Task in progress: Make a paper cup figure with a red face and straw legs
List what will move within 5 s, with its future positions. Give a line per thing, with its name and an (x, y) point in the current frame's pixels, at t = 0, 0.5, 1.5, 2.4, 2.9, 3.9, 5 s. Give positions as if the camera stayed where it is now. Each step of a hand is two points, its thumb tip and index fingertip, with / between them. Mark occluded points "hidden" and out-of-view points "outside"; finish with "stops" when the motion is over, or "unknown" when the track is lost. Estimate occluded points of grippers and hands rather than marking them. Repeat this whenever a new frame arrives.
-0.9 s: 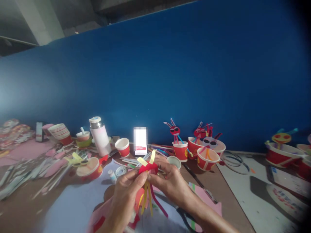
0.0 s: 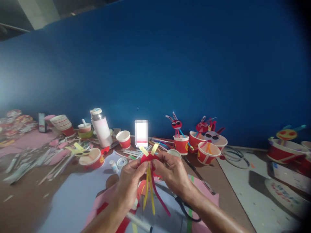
red paper face with yellow ears and straw legs: (149, 160) (147, 160) (144, 159) (148, 161) (147, 160) (143, 158) (146, 156)
left hand: (151, 162)/(154, 160) (151, 161)/(152, 159) (145, 158)/(148, 157) (150, 161)/(153, 159) (148, 160)/(152, 158) (145, 157)/(148, 154) (139, 154)/(145, 160)
right hand: (154, 161)/(155, 168) (153, 160)/(153, 167) (151, 157)/(151, 165) (153, 158)/(154, 165) (151, 161)/(153, 166) (157, 152)/(154, 156) (146, 166)/(151, 160)

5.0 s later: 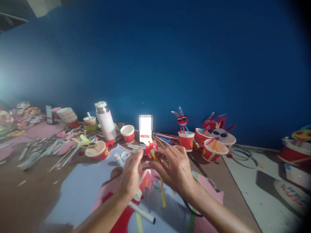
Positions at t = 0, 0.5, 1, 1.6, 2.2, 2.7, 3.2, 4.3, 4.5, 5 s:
red paper face with yellow ears and straw legs: (152, 151) (152, 150) (155, 151) (153, 153) (153, 152) (152, 153) (151, 153) (152, 181) (158, 168) (158, 159)
left hand: (144, 148)/(150, 154) (148, 151)/(154, 153) (151, 152)/(151, 151) (150, 153)/(148, 156) (155, 156)/(155, 153) (153, 155)/(152, 158) (151, 155)/(152, 157) (153, 178)/(154, 211) (155, 171)/(161, 183) (148, 163)/(149, 173)
right hand: (151, 160)/(156, 155) (158, 154)/(159, 155) (160, 154)/(154, 153) (158, 153)/(156, 154) (159, 152)/(160, 157) (157, 154)/(157, 159) (162, 152)/(157, 154) (154, 192)/(147, 181) (159, 175)/(151, 172) (157, 164)/(151, 161)

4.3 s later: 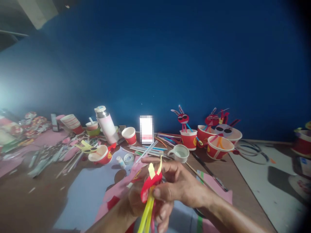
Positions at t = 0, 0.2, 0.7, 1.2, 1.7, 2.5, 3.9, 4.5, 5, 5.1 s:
red paper face with yellow ears and straw legs: (151, 185) (158, 171) (157, 161) (151, 159) (151, 159) (153, 161) (152, 154) (152, 162) (156, 152) (156, 151)
left hand: (152, 182)/(156, 215) (155, 174)/(162, 186) (148, 166)/(149, 176) (141, 164)/(142, 177) (141, 163)/(141, 176) (146, 165)/(145, 179) (145, 160)/(143, 174) (152, 165)/(155, 166) (145, 158)/(147, 160) (146, 156)/(147, 157)
right hand: (152, 198)/(146, 186) (157, 179)/(150, 175) (154, 167)/(150, 164) (157, 161)/(150, 165) (156, 162)/(159, 178) (159, 160)/(162, 176) (161, 153)/(160, 169) (153, 162)/(151, 157) (158, 153)/(156, 154) (159, 151)/(158, 154)

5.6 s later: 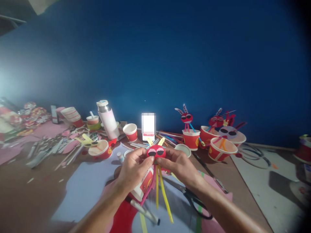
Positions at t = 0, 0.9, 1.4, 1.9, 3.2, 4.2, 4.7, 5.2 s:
red paper face with yellow ears and straw legs: (156, 155) (170, 146) (184, 134) (183, 135) (159, 160) (158, 160) (155, 167) (156, 165)
left hand: (155, 158)/(153, 161) (126, 184)/(132, 172) (142, 169)/(143, 176) unknown
right hand: (156, 159)/(152, 155) (168, 150)/(165, 148) (180, 139)/(178, 136) (178, 139)/(176, 137) (157, 165)/(156, 165) (156, 164)/(153, 159) (152, 173)/(149, 166) (153, 170)/(153, 166)

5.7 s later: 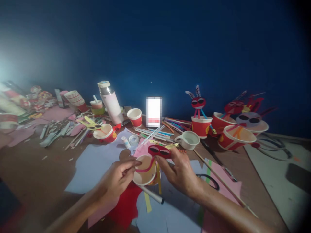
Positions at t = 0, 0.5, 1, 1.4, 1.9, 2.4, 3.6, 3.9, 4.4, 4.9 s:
red paper face with yellow ears and straw legs: (160, 153) (154, 159) (154, 161) (154, 163) (152, 165) (157, 152) (166, 142) (165, 140) (166, 141) (165, 143)
red paper cup with punched holes: (145, 172) (141, 176) (143, 179) (143, 180) (144, 179) (145, 171) (162, 181) (165, 183) (163, 185) (162, 186)
left hand: (134, 167)/(143, 164) (133, 174)/(144, 169) (136, 176)/(146, 179) (134, 174)/(141, 177) (134, 173)/(144, 174) (145, 181)/(142, 151) (160, 199)/(163, 160) (162, 199)/(167, 166) (160, 203)/(163, 155) (159, 205)/(163, 162)
right hand: (158, 156)/(158, 155) (156, 163)/(154, 162) (154, 164)/(154, 165) (155, 165)/(151, 165) (154, 167)/(150, 165) (157, 155)/(155, 155) (167, 147)/(166, 150) (165, 147)/(163, 146) (164, 147)/(161, 144) (163, 149)/(161, 143)

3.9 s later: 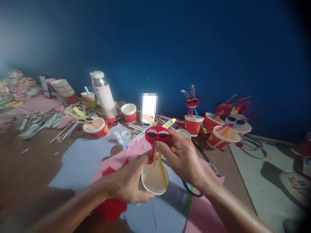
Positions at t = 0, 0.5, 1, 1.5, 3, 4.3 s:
red paper face with yellow ears and straw legs: (158, 137) (160, 138) (158, 139) (154, 143) (148, 148) (143, 158)
red paper cup with punched holes: (155, 178) (153, 180) (152, 181) (150, 181) (146, 182) (146, 182)
left hand: (151, 194)/(158, 162) (149, 198)/(155, 151) (148, 199)/(155, 158) (147, 199)/(152, 153) (152, 166)/(153, 170) (140, 165)/(144, 162)
right hand: (157, 143)/(156, 142) (157, 143)/(154, 140) (156, 145)/(154, 139) (153, 149)/(150, 143) (148, 154)/(148, 155) (147, 171)/(141, 173)

